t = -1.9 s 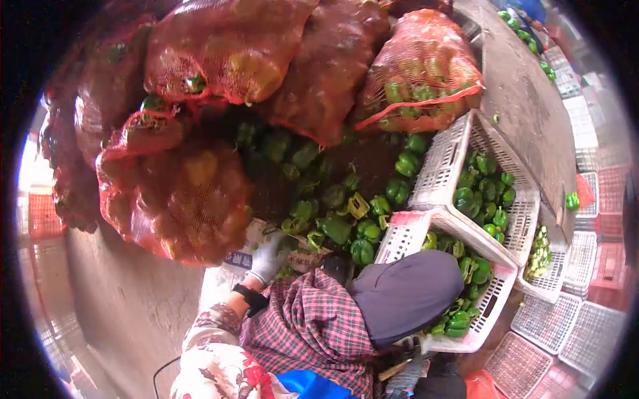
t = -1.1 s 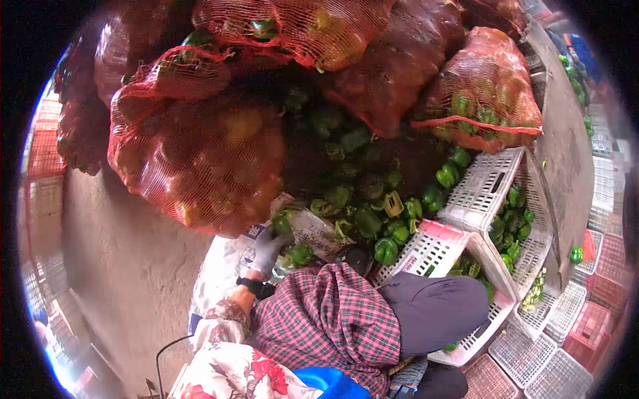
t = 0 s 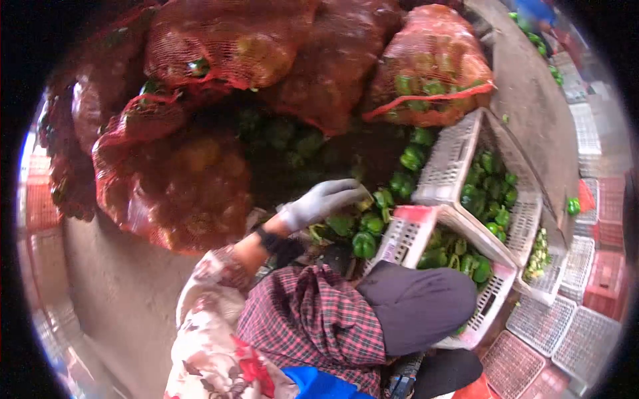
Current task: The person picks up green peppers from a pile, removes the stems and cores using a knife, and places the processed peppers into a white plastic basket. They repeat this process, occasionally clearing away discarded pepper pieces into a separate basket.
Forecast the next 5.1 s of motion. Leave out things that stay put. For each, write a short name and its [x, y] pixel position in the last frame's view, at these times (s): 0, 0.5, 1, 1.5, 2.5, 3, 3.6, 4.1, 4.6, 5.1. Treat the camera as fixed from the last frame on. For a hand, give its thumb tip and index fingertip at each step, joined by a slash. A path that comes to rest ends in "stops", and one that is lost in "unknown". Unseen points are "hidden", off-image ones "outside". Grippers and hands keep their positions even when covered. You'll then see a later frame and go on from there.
knife with wooden handle: hidden hidden hidden hidden hidden [412, 344] [461, 371] [474, 343] [458, 337] [464, 345]
green bell pepper: hidden hidden hidden hidden [324, 229] [324, 209] [465, 330] [469, 342] [483, 330] [469, 340]
small green pepper: hidden hidden hidden hidden hidden [309, 234] [447, 345] hidden hidden hidden
left hand: [356, 205]/[361, 206] [293, 263]/[295, 246] [314, 251]/[315, 233] [294, 238]/[288, 213] [327, 239]/[331, 224] [315, 214]/[321, 209] [488, 315]/[493, 304] [476, 339]/[476, 326] [484, 341]/[489, 308] [470, 352]/[469, 324]
right hand: [417, 337]/[409, 329] [417, 344]/[408, 335] [421, 346]/[412, 336] [422, 344]/[412, 332] [413, 333]/[405, 324] [419, 333]/[414, 329] [470, 367]/[470, 354] [466, 344]/[475, 332] [450, 343]/[447, 343] [453, 343]/[472, 330]

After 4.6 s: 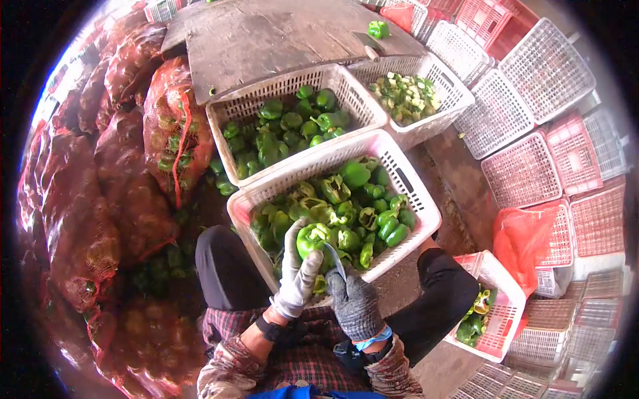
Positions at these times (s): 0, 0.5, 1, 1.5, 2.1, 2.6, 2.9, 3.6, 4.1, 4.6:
knife with wooden handle: [336, 265] [360, 261] [358, 289] [347, 258] [325, 254] [330, 255] [394, 266] [387, 219] [349, 264] [262, 291]
green bell pepper: [316, 244] [343, 258] [342, 273] [330, 264] hidden hidden hidden hidden hidden hidden
green bell pepper: hidden hidden hidden hidden hidden hidden hidden [240, 371] [228, 364] [220, 288]
left hand: [320, 254]/[307, 219] [344, 271]/[336, 243] [324, 266]/[347, 262] [329, 278]/[324, 245] [331, 279]/[330, 259] [308, 262]/[300, 245] [277, 269]/[285, 260] [236, 378]/[225, 379] [228, 359]/[223, 357] [214, 314]/[208, 255]
right hand: [330, 280]/[335, 281] [332, 277]/[354, 240] [357, 278]/[349, 288] [332, 277]/[338, 253] [316, 284]/[324, 253] [320, 281]/[322, 253] [379, 267]/[377, 254] [379, 183]/[385, 173] [330, 242]/[340, 227] [274, 310]/[271, 303]

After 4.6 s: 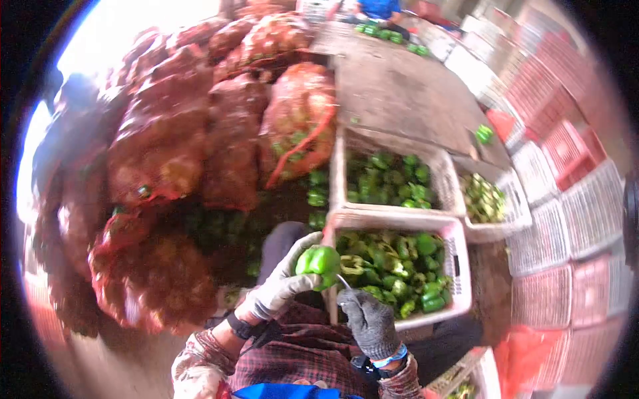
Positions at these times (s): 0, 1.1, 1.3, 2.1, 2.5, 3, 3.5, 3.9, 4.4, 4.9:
knife with wooden handle: [345, 285] hidden hidden hidden [428, 261] [430, 295] [393, 289] [382, 271] [387, 287] [513, 226]
green bell pepper: [318, 266] [381, 278] [383, 278] [392, 279] [396, 280] [375, 248] [352, 260] [361, 309] [373, 307] hidden
left hand: [316, 279]/[320, 239] [380, 275]/[386, 264] [378, 284]/[377, 274] [392, 288]/[392, 281] [392, 281]/[399, 271] [372, 250]/[373, 235] [353, 264]/[352, 247] [362, 303]/[364, 293] [391, 280]/[384, 282] [391, 273]/[392, 254]
right hand: [347, 303]/[345, 297] [376, 280]/[377, 263] [366, 276]/[368, 258] [371, 274]/[373, 257] [420, 274]/[431, 258] [419, 307]/[423, 301] [388, 298]/[391, 289] [372, 287]/[382, 272] [377, 296]/[380, 292] [502, 223]/[512, 216]

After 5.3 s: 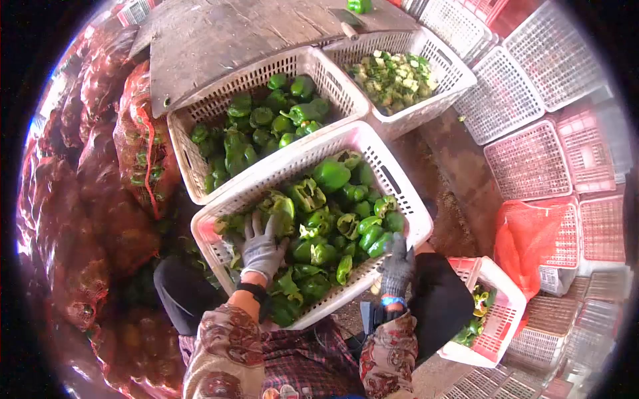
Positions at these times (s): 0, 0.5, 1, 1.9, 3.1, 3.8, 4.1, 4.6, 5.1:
knife with wooden handle: [390, 257] [401, 243] [396, 227] hidden [275, 308] [284, 294] [271, 301] [304, 305] [328, 307]
large green bell pepper: hidden hidden hidden [178, 261] [193, 321] [245, 290] [236, 298] [253, 271] [296, 307]
left hand: [285, 241]/[272, 212] [308, 270]/[301, 237] [272, 294]/[276, 269] [182, 266]/[169, 265] [217, 338]/[148, 296] [260, 312]/[225, 251] [258, 324]/[209, 265] [257, 289]/[217, 220] [306, 322]/[288, 277]
right hand: [402, 240]/[399, 233] [391, 241]/[392, 233] [393, 239]/[397, 226] [317, 291]/[318, 272] [259, 284]/[254, 268] [281, 313]/[290, 309] [268, 322]/[279, 320] [284, 318]/[295, 295] [292, 323]/[311, 281]

